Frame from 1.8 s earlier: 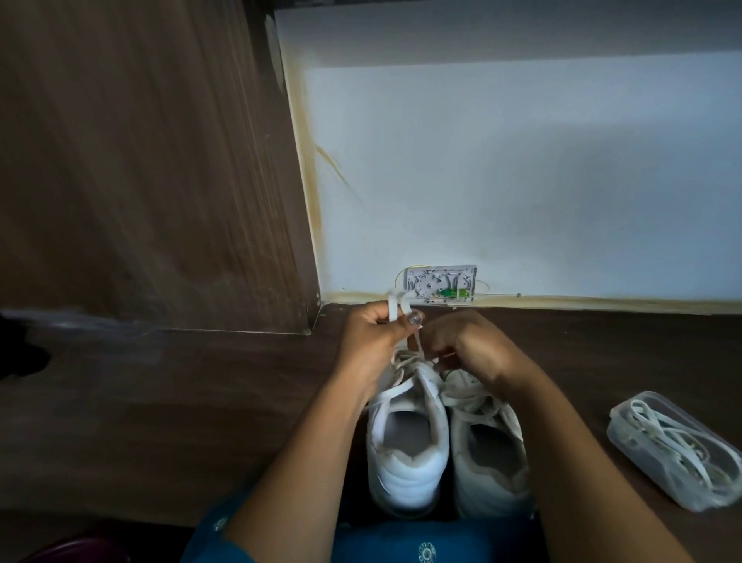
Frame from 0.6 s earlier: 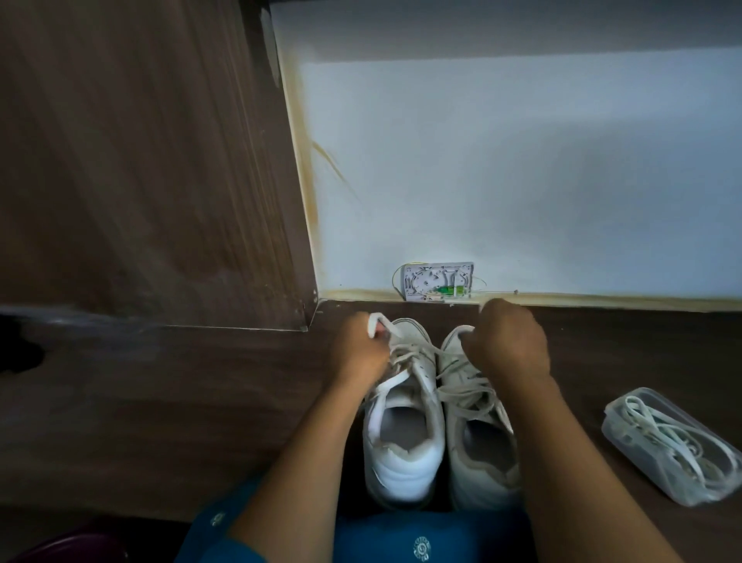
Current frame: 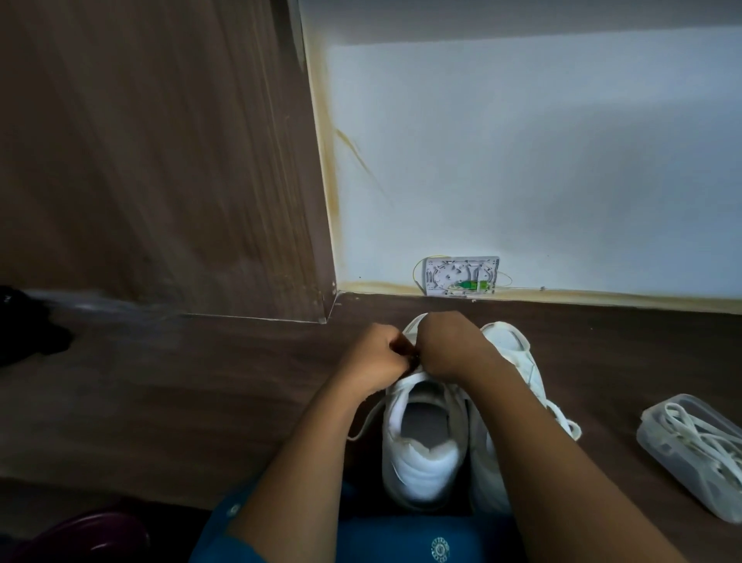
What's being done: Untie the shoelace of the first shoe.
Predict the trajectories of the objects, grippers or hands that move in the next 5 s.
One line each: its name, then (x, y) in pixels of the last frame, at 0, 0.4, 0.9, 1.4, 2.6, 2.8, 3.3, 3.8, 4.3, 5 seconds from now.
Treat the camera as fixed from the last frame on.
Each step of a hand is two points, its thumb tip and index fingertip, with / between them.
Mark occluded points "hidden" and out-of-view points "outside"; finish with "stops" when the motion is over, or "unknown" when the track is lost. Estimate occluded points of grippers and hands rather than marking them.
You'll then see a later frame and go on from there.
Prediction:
white shoelace: (409, 374) (420, 353) (422, 342) (418, 325) (423, 355) (426, 331) (427, 346) (414, 346) (427, 334) (430, 325)
left hand: (409, 362)/(417, 360) (412, 333)/(414, 342) (420, 348)/(422, 350) (405, 358)/(417, 353) (408, 351)/(409, 356) (410, 357)/(420, 335) (414, 358)/(421, 341) (387, 350)/(417, 345) (439, 298)/(441, 312) (429, 291)/(447, 285)
right hand: (424, 343)/(430, 350) (437, 319)/(433, 326) (425, 288)/(451, 310) (420, 281)/(433, 303) (431, 342)/(445, 345) (444, 313)/(441, 297) (438, 334)/(434, 332) (429, 337)/(415, 347) (424, 343)/(431, 343) (417, 358)/(425, 359)

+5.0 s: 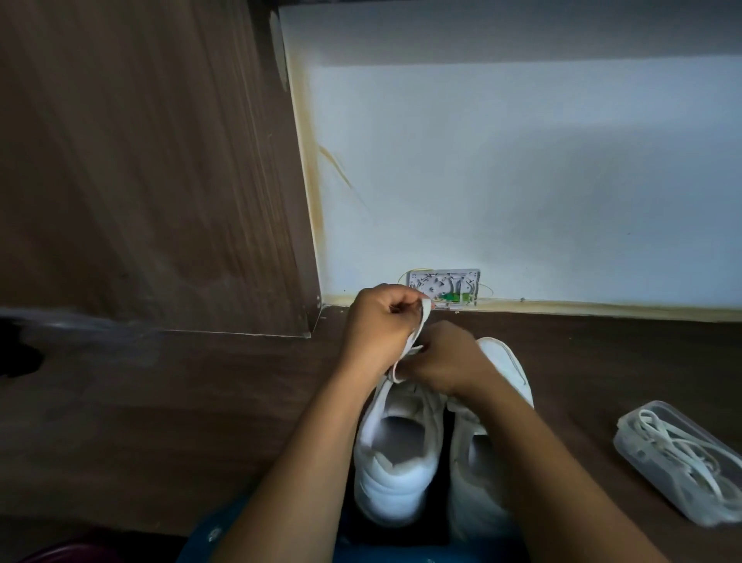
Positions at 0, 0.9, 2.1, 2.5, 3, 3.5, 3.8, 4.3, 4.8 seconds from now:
white shoelace: (413, 339) (412, 327) (427, 386) (426, 384) (425, 387) (418, 374) (414, 369) (410, 339) (410, 337)
left hand: (412, 305)/(429, 299) (408, 307)/(426, 294) (415, 359)/(424, 354) (406, 357)/(420, 357) (407, 361)/(418, 362) (406, 342)/(412, 337) (407, 348)/(420, 343) (402, 348)/(414, 327) (396, 347)/(414, 328)
right hand: (400, 372)/(409, 373) (414, 312)/(412, 320) (439, 356)/(439, 353) (431, 356)/(437, 362) (418, 357)/(431, 364) (412, 351)/(418, 353) (402, 315)/(401, 320) (416, 289)/(414, 304) (413, 295)/(409, 309)

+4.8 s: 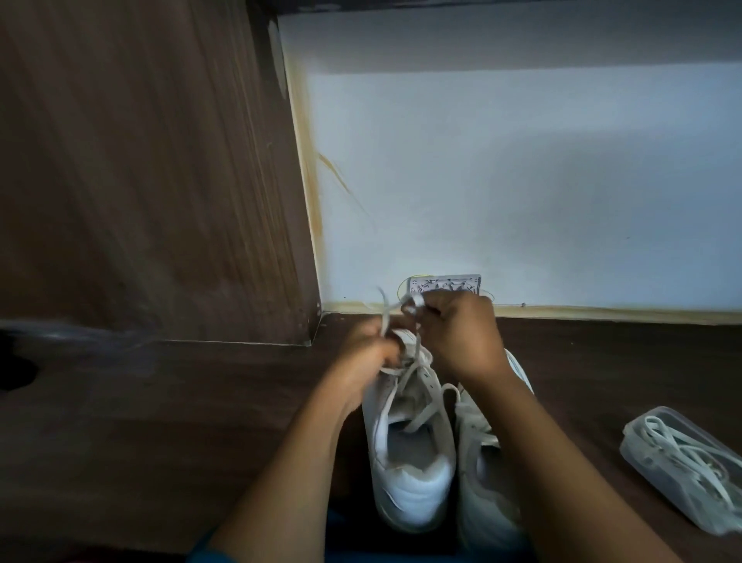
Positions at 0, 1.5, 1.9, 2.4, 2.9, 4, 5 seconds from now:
white shoelace: (414, 346) (411, 385) (412, 380) (420, 359) (418, 353) (423, 323) (430, 326)
left hand: (399, 356)/(417, 337) (401, 360)/(411, 367) (401, 362)/(408, 362) (413, 352)/(420, 353) (426, 375)/(441, 361) (432, 336)/(433, 327) (432, 332)/(443, 329)
right hand: (416, 303)/(412, 318) (413, 360)/(414, 364) (426, 356)/(421, 348) (439, 357)/(423, 352) (434, 332)/(417, 320) (433, 330)/(428, 327) (431, 317)/(447, 335)

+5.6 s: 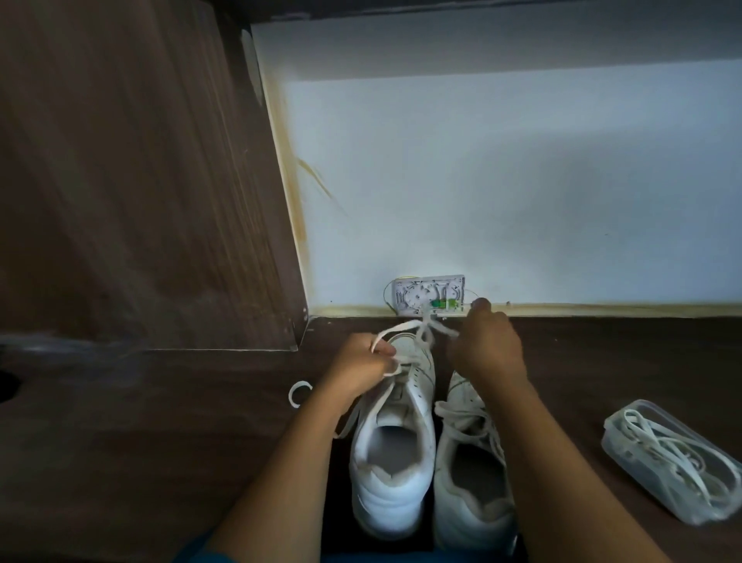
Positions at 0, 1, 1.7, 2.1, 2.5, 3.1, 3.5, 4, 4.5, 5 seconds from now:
white shoelace: (417, 331) (419, 366) (397, 355) (392, 331) (402, 344) (394, 336) (398, 332) (388, 314) (395, 323) (398, 359)
left hand: (394, 367)/(401, 356) (391, 369)/(391, 370) (387, 371)/(396, 369) (391, 323)/(393, 315) (387, 355)/(398, 358) (386, 303)/(391, 309) (388, 362)/(405, 353) (376, 310)/(389, 303) (380, 314)/(386, 327) (333, 371)/(334, 368)
right hand: (458, 332)/(468, 316) (480, 347)/(497, 316) (395, 343)/(401, 358) (379, 358)/(388, 358) (401, 319)/(406, 339) (393, 367)/(398, 373) (396, 313)/(411, 340) (381, 336)/(397, 356) (403, 319)/(405, 320) (446, 335)/(437, 342)

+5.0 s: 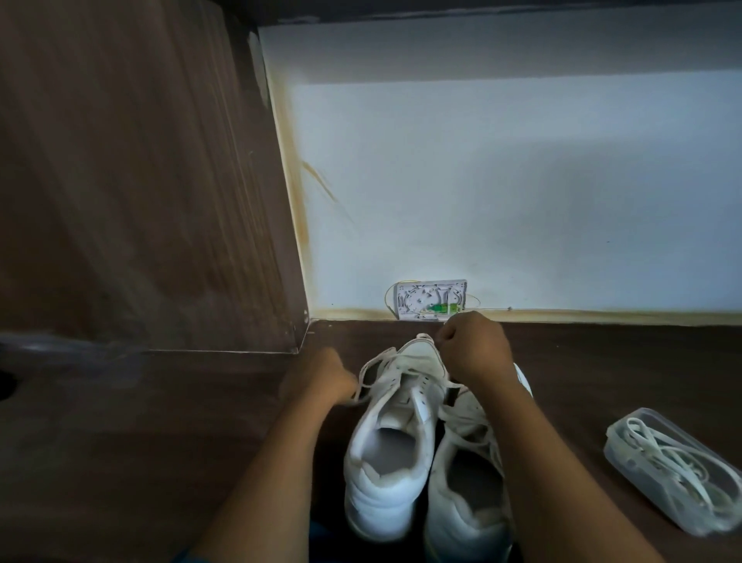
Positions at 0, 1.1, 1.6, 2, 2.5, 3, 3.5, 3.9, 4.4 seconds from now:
white shoelace: (400, 363) (415, 383) (439, 338) (429, 378) (406, 380) (405, 366) (404, 347) (404, 357) (396, 340)
left hand: (335, 374)/(335, 371) (405, 376)/(412, 362) (407, 377)/(410, 380) (415, 379)/(416, 379) (402, 367)/(406, 361) (415, 369)/(419, 361) (396, 361)/(401, 346) (411, 344)/(407, 343) (405, 370)/(416, 346)
right hand: (449, 339)/(440, 346) (423, 360)/(425, 358) (471, 290)/(479, 290) (452, 345)/(444, 336) (413, 361)/(406, 363) (410, 349)/(397, 346) (406, 330)/(402, 343) (424, 362)/(417, 361) (399, 325)/(402, 331)

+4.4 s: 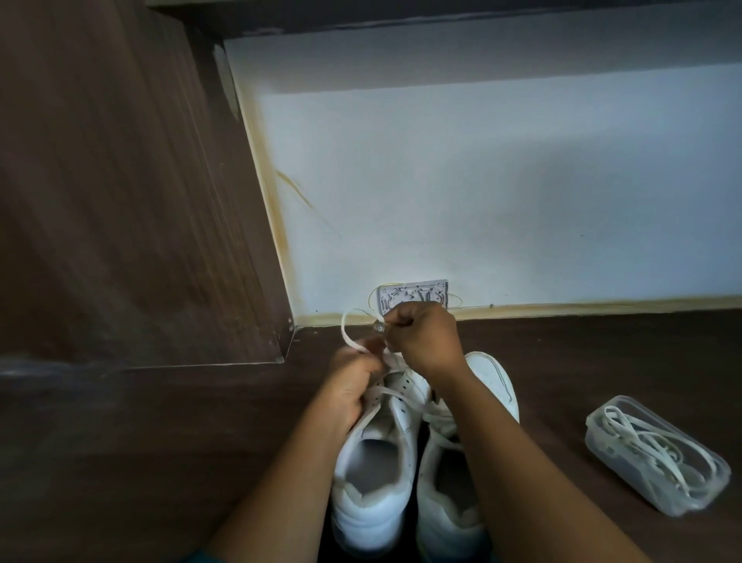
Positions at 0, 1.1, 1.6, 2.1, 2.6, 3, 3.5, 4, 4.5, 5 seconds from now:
white shoelace: (377, 344) (381, 358) (384, 360) (382, 360) (380, 358) (390, 341) (388, 345) (381, 348) (386, 360) (387, 355)
left hand: (388, 372)/(397, 349) (377, 345)/(382, 334) (379, 347)/(384, 339) (370, 349)/(375, 338) (369, 339)/(373, 329) (403, 360)/(400, 363) (397, 376)/(403, 364) (385, 354)/(379, 352) (402, 378)/(383, 375) (383, 367)/(379, 369)
right hand: (379, 328)/(381, 334) (409, 367)/(398, 355) (396, 361)/(407, 378) (404, 356)/(409, 368) (395, 365)/(400, 353) (388, 311)/(393, 322) (382, 314)/(392, 335) (398, 341)/(393, 349) (395, 355)/(395, 352) (426, 368)/(418, 363)

